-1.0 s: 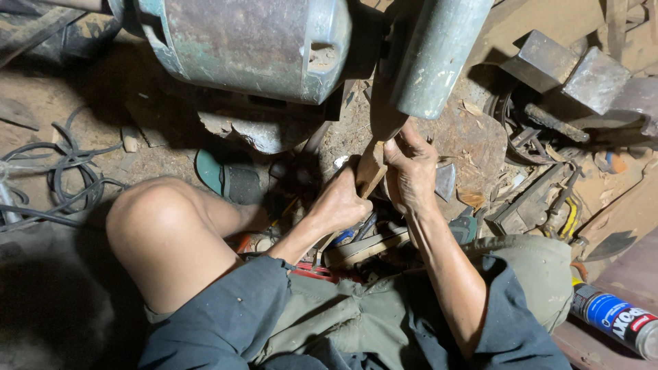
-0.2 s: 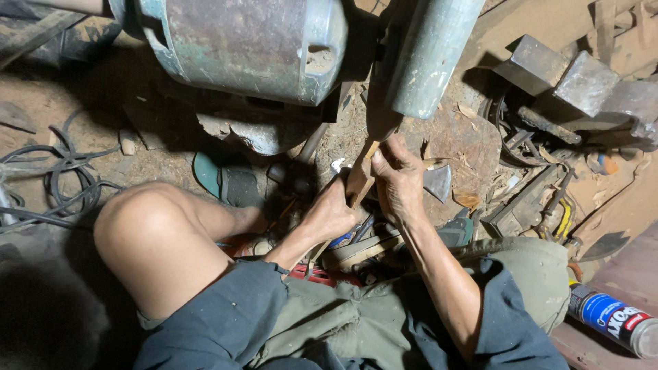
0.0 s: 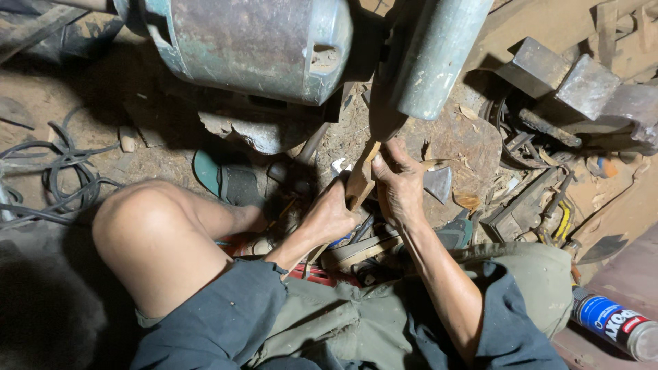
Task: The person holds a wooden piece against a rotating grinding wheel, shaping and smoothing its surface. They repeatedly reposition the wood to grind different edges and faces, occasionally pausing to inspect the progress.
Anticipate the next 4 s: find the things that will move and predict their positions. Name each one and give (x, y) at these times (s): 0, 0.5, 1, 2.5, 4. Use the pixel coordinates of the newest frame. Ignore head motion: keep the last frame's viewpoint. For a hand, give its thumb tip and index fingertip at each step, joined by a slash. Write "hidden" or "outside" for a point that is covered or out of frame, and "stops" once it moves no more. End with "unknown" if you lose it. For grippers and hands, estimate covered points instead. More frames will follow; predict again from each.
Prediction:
shaped wooden piece: (361, 179) (378, 182) (380, 171) (371, 163) (369, 172)
left hand: (358, 214)/(344, 195) (381, 214)/(353, 160) (389, 192)/(365, 153) (369, 185)/(373, 166) (368, 200)/(356, 203)
right hand: (370, 158)/(376, 131) (402, 164)/(397, 140) (397, 153)/(397, 113) (385, 138)/(398, 112) (374, 159)/(386, 116)

